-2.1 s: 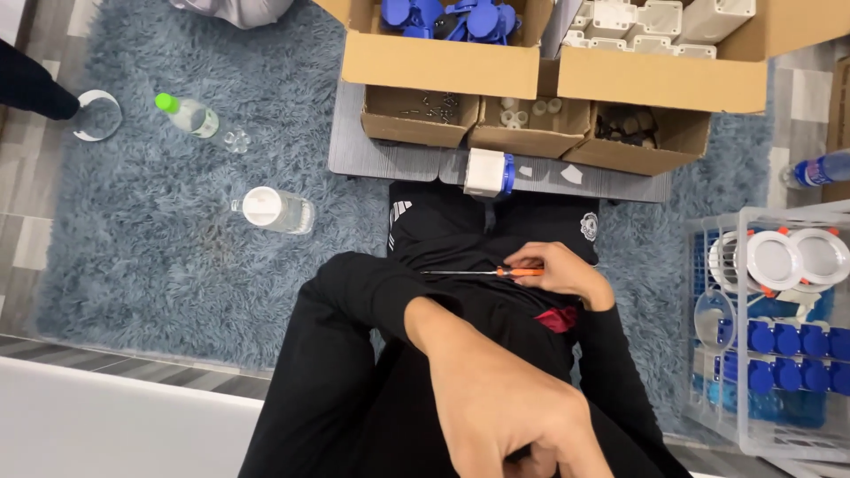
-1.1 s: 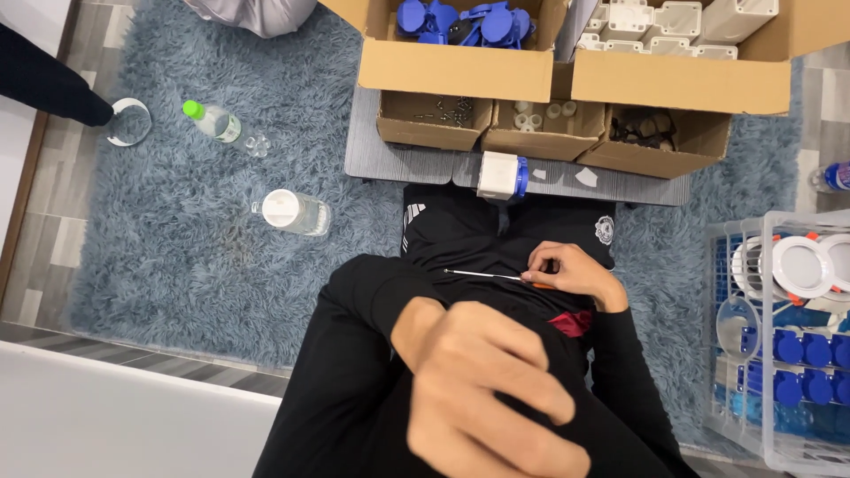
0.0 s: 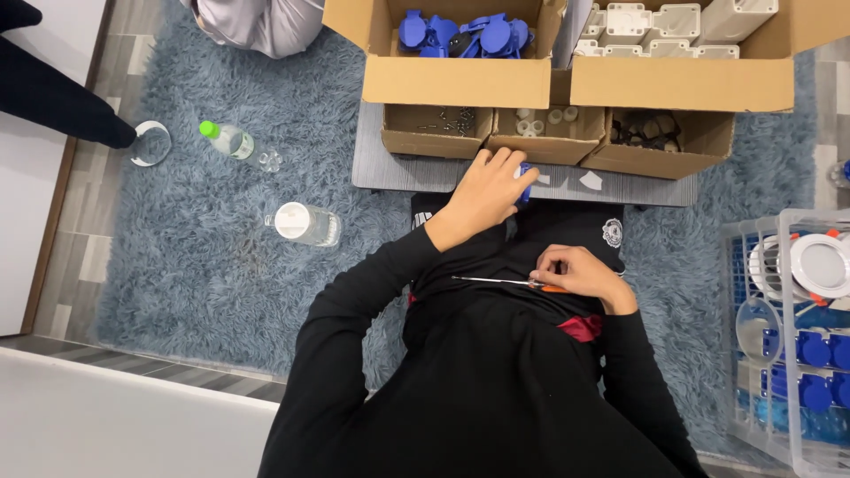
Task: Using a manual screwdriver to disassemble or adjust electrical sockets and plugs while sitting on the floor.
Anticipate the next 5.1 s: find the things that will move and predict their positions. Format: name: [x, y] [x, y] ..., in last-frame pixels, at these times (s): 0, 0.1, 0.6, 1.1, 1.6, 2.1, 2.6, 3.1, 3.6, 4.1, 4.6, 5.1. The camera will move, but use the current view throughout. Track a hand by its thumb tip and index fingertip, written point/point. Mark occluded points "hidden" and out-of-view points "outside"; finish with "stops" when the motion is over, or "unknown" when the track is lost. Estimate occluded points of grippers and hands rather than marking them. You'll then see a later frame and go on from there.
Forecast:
orange-handled screwdriver: [523, 283] [523, 282] [523, 282] [523, 280] [523, 280] [523, 280] [523, 280] [516, 281] [590, 231] [569, 219] [573, 234] [572, 231]
blue socket with flip lid: [525, 182] [524, 181] [525, 178] [529, 199] [540, 227] [523, 203] [489, 189] [470, 172] [467, 176] [475, 178] [484, 179] [483, 186]
white socket housing: hidden hidden [533, 193] [520, 160] [515, 174] stops
left hand: [509, 208]/[535, 169] [509, 205]/[533, 170] [523, 205]/[539, 170] [542, 228]/[552, 190] [550, 254]/[561, 223] [540, 226]/[521, 195] [482, 185]/[489, 167] [432, 155]/[472, 147] [448, 151]/[472, 154] [468, 158]/[483, 160] [474, 165]/[491, 164] [482, 169]/[484, 176]
right hand: [540, 280]/[545, 281] [539, 277]/[544, 280] [537, 276]/[545, 278] [546, 243]/[547, 235] [568, 207]/[560, 205] [660, 184]/[650, 167] [682, 158]/[689, 142] [529, 291]/[526, 278] [624, 252]/[633, 226] [605, 234]/[612, 216] [601, 255]/[604, 226] [598, 245]/[608, 223]

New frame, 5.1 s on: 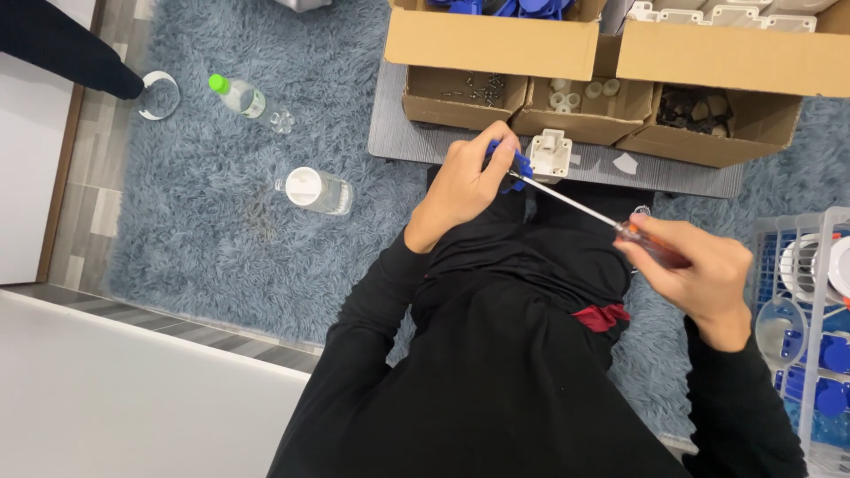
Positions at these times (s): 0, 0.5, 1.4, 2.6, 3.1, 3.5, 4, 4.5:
orange-handled screwdriver: [611, 223] [601, 222] [605, 220] [611, 224] [608, 227] [605, 221] [606, 224] [593, 227]
left hand: [512, 146]/[513, 154] [503, 144]/[513, 150] [527, 187]/[521, 163] [530, 192]/[530, 165] [528, 193]/[526, 172] [530, 186]/[521, 158] [520, 188]/[522, 160] [524, 181]/[519, 162]
right hand: [629, 237]/[643, 214] [626, 257]/[631, 222] [630, 240]/[642, 216] [636, 249]/[652, 222] [631, 254]/[647, 227] [634, 247]/[652, 224] [627, 247]/[645, 226] [608, 251]/[616, 219]

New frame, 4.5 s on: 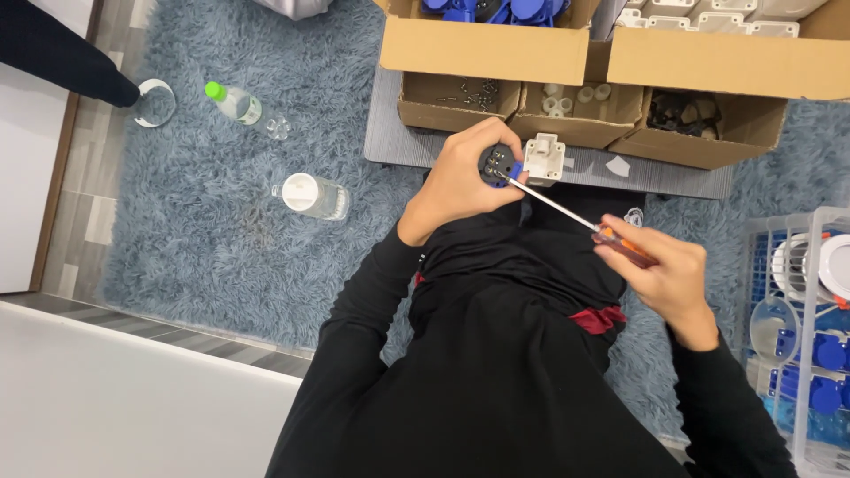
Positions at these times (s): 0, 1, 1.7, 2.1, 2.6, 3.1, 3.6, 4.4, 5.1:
orange-handled screwdriver: [587, 224] [528, 258] [540, 256] stops
blue socket with flip lid: [499, 165] [500, 186] [541, 236] [544, 244] [549, 243] [533, 233] [526, 233] [526, 227] [533, 218]
left hand: [520, 182]/[514, 163] [493, 161]/[517, 158] [542, 210]/[568, 216] [533, 215]/[560, 232] [536, 220]/[554, 244] [527, 223]/[553, 216] [540, 258]/[547, 205] [536, 250]/[540, 203] [527, 221]/[535, 198]
right hand: [603, 250]/[611, 219] [551, 251]/[551, 233] [523, 253]/[555, 210] [563, 267]/[563, 222] [598, 235]/[569, 229] [518, 252]/[552, 213] [549, 237]/[552, 215] [546, 239]/[546, 218] [546, 243]/[557, 212]

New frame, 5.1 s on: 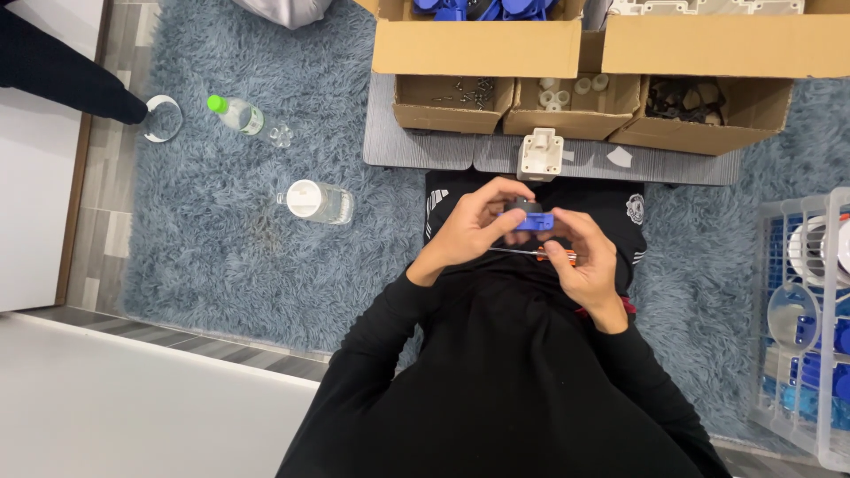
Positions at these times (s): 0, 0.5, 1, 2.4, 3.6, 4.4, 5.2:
blue socket with flip lid: [531, 216] [491, 85] hidden hidden hidden hidden hidden
white socket housing: [541, 154] [541, 154] [541, 154] [533, 167] [545, 173] [487, 160] [530, 159]
larger white plastic piece: [619, 157] [619, 157] [619, 157] [601, 175] [579, 171] [593, 164] hidden
left hand: [524, 220]/[531, 196] [500, 114]/[489, 87] unknown
right hand: [546, 241]/[555, 210] [557, 252]/[575, 215] [623, 207]/[627, 197] [599, 181]/[604, 175] [581, 170]/[583, 159] [607, 165]/[602, 156] [556, 176]/[565, 161]

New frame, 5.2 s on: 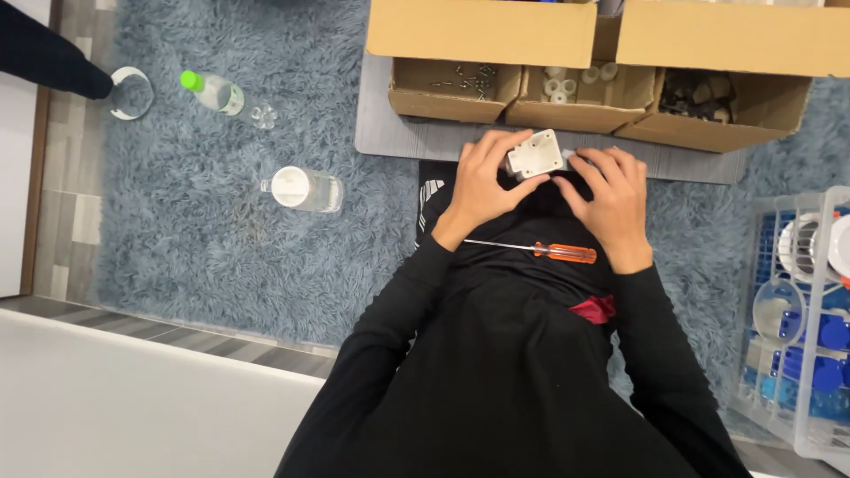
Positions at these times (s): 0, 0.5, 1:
right hand: [559, 172]/[570, 157] [572, 157]/[575, 154] [539, 155]/[535, 147]

